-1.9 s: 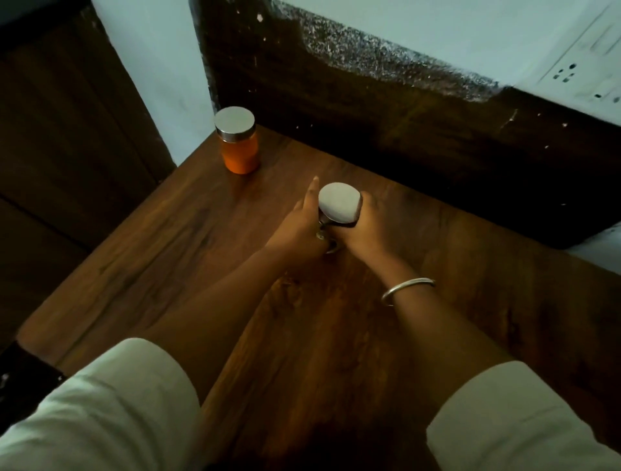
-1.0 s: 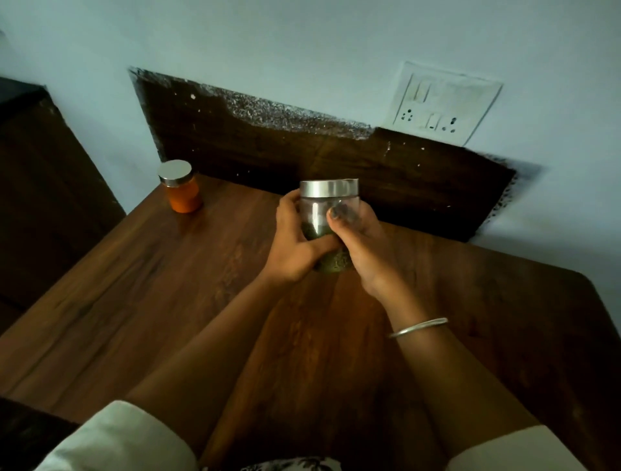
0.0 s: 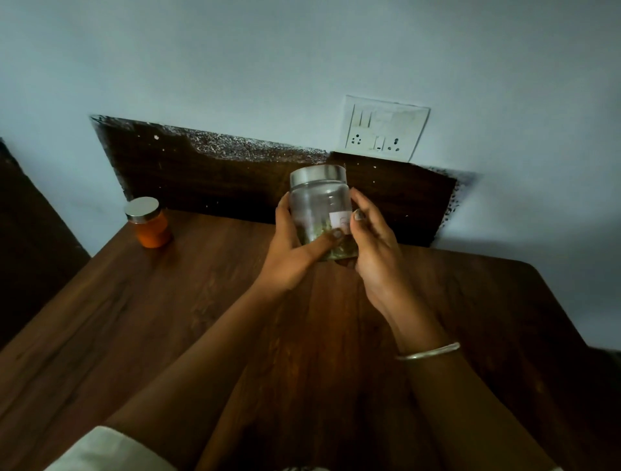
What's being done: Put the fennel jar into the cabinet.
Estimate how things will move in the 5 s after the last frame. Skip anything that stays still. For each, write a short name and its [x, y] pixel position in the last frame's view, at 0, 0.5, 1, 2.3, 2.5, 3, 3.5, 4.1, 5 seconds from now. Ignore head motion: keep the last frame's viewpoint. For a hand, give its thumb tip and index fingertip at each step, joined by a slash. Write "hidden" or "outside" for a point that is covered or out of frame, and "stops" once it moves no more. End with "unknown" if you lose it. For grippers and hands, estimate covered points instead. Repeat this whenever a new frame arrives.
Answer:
fennel jar with steel lid: [323, 212] [337, 207] [350, 202] outside outside outside outside outside outside
left hand: [340, 235]/[304, 194] [344, 237]/[322, 192] [348, 246]/[314, 191] [585, 112]/[561, 33] outside outside outside outside outside
right hand: [347, 210]/[350, 187] [332, 236]/[357, 192] [357, 252]/[378, 190] [570, 117]/outside outside outside outside outside outside

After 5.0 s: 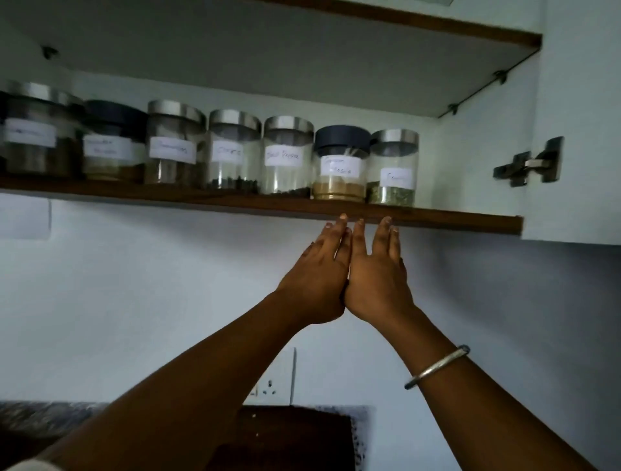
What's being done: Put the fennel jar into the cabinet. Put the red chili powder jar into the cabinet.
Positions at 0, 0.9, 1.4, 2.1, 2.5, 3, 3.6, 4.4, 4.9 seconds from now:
left hand: [346, 288]/[350, 222] outside outside outside outside outside outside outside outside
right hand: [337, 280]/[360, 215] outside outside outside outside outside outside outside outside

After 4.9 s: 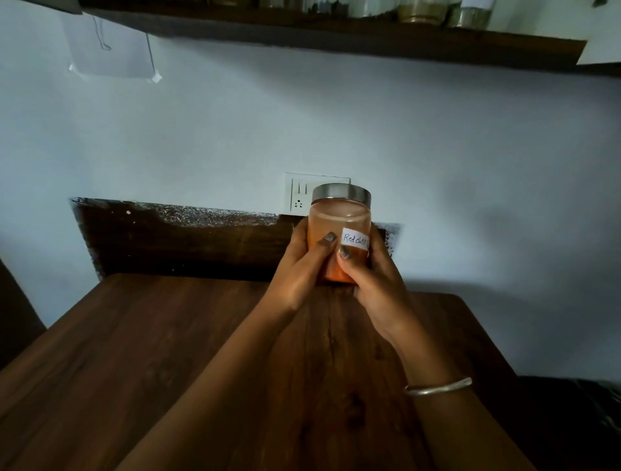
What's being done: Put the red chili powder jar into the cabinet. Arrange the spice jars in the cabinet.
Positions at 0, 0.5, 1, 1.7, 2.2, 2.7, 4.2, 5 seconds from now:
red chili powder jar: [340, 233] [382, 226] [477, 135] outside outside outside hidden hidden
left hand: [336, 236]/[328, 218] [383, 263]/[346, 196] [465, 164]/[438, 117] [526, 30]/outside [524, 45]/[537, 3] [533, 37]/outside [159, 10]/outside outside
right hand: [334, 252]/[343, 216] [378, 260]/[412, 202] [457, 177]/[491, 134] [533, 21]/outside [521, 28]/[544, 16] [526, 22]/[552, 11] outside outside

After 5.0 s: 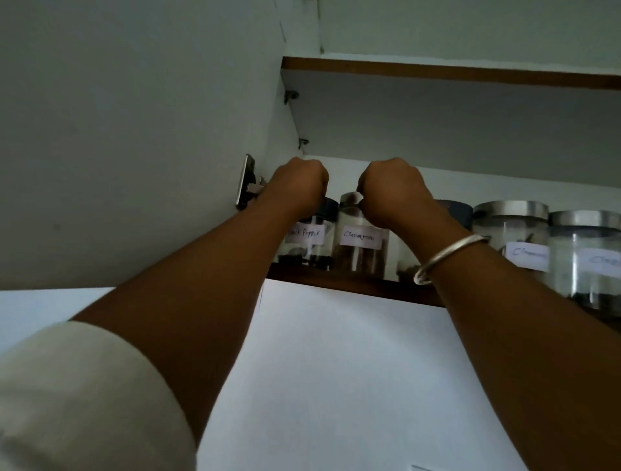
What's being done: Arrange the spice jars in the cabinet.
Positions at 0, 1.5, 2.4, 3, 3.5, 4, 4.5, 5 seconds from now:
cinnamon jar with steel lid: [361, 236] [344, 249] [343, 229] stops
coriander powder jar with dark lid: [441, 228] [441, 228] [441, 248] [417, 251] [391, 254] [390, 255] [394, 257] [432, 249]
cinnamon jar with steel lid: [514, 238] [514, 238] [517, 251] [491, 256] [447, 259] [436, 260] [437, 262] [512, 272]
left hand: [312, 198]/[318, 192] [320, 229]/[320, 210] [480, 211]/[465, 196] [430, 222]/[432, 216] [397, 235]/[399, 229] [397, 238]/[394, 233] [399, 245]/[404, 224] [466, 254]/[461, 207]
right hand: [364, 199]/[368, 200] [336, 231]/[340, 201] [524, 209]/[510, 185] [490, 220]/[481, 216] [444, 231]/[444, 235] [432, 245]/[432, 238] [430, 250]/[421, 227] [458, 239]/[459, 202]

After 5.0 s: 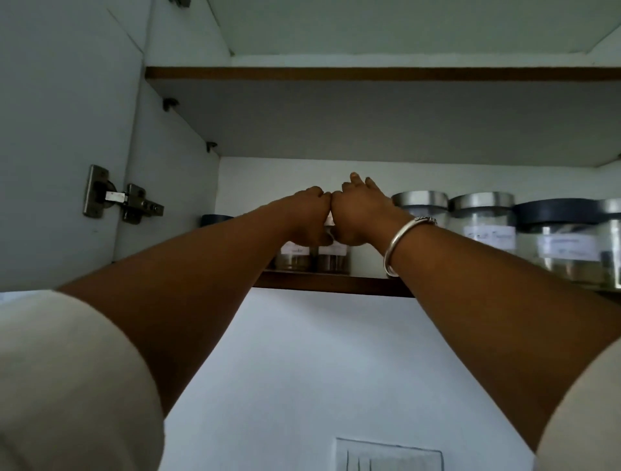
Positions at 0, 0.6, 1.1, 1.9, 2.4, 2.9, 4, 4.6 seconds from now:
fennel jar with steel lid: [611, 243] [611, 243] [611, 243] [611, 243] [611, 243] [611, 243] [611, 243] outside
cloves jar with steel lid: [421, 212] [421, 240] [417, 241] [392, 250] [389, 253] [445, 242] stops
black pepper jar with steel lid: [484, 225] [487, 243] [484, 243] [448, 256] [431, 259] [575, 255] stops
garam masala jar with dark lid: [561, 241] [561, 241] [561, 241] [561, 241] [561, 241] [561, 241] [561, 241] [586, 245]
left hand: [334, 239]/[336, 196] [433, 213]/[436, 193] [414, 197]/[424, 190] [380, 219]/[379, 220] [373, 230]/[375, 223] [380, 245]/[397, 213] [576, 237]/[554, 179] [598, 268]/[580, 202]
right hand: [328, 226]/[333, 192] [461, 202]/[458, 186] [467, 201]/[459, 194] [424, 223]/[438, 226] [416, 239]/[417, 232] [405, 250]/[400, 215] [587, 228]/[576, 181] outside

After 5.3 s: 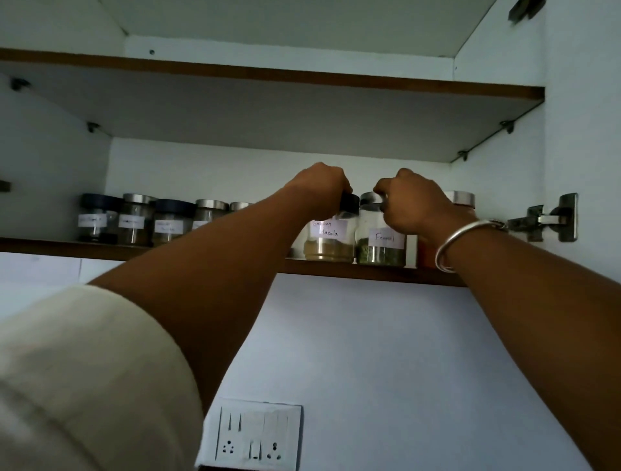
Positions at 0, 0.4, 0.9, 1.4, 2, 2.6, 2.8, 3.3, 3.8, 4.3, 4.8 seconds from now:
fennel jar with steel lid: [381, 231] [362, 236] [348, 238] [346, 241] [351, 232] stops
red chili powder jar: [448, 228] [448, 228] [448, 228] [448, 228] [448, 228] [448, 228] [446, 234] [408, 237] [389, 241] [382, 241] [378, 240]
garam masala jar with dark lid: [331, 229] [319, 234] [314, 236] [314, 237] [315, 224] stops
left hand: [333, 202]/[346, 190] [324, 208]/[331, 199] [316, 215]/[322, 206] [314, 223]/[313, 223] [321, 223]/[323, 211] [355, 245]/[355, 243] [349, 251]/[345, 258] [354, 237]/[342, 253] [353, 238]/[338, 260] [354, 235]/[338, 258] [353, 237]/[344, 252]
right hand: [385, 203]/[377, 186] [365, 210]/[360, 201] [353, 220]/[349, 214] [353, 229]/[353, 222] [355, 236]/[347, 206] [396, 198]/[386, 178] [422, 199]/[432, 174] [411, 210]/[409, 208] [385, 217]/[391, 221] [383, 230]/[382, 221] [362, 257]/[365, 252]

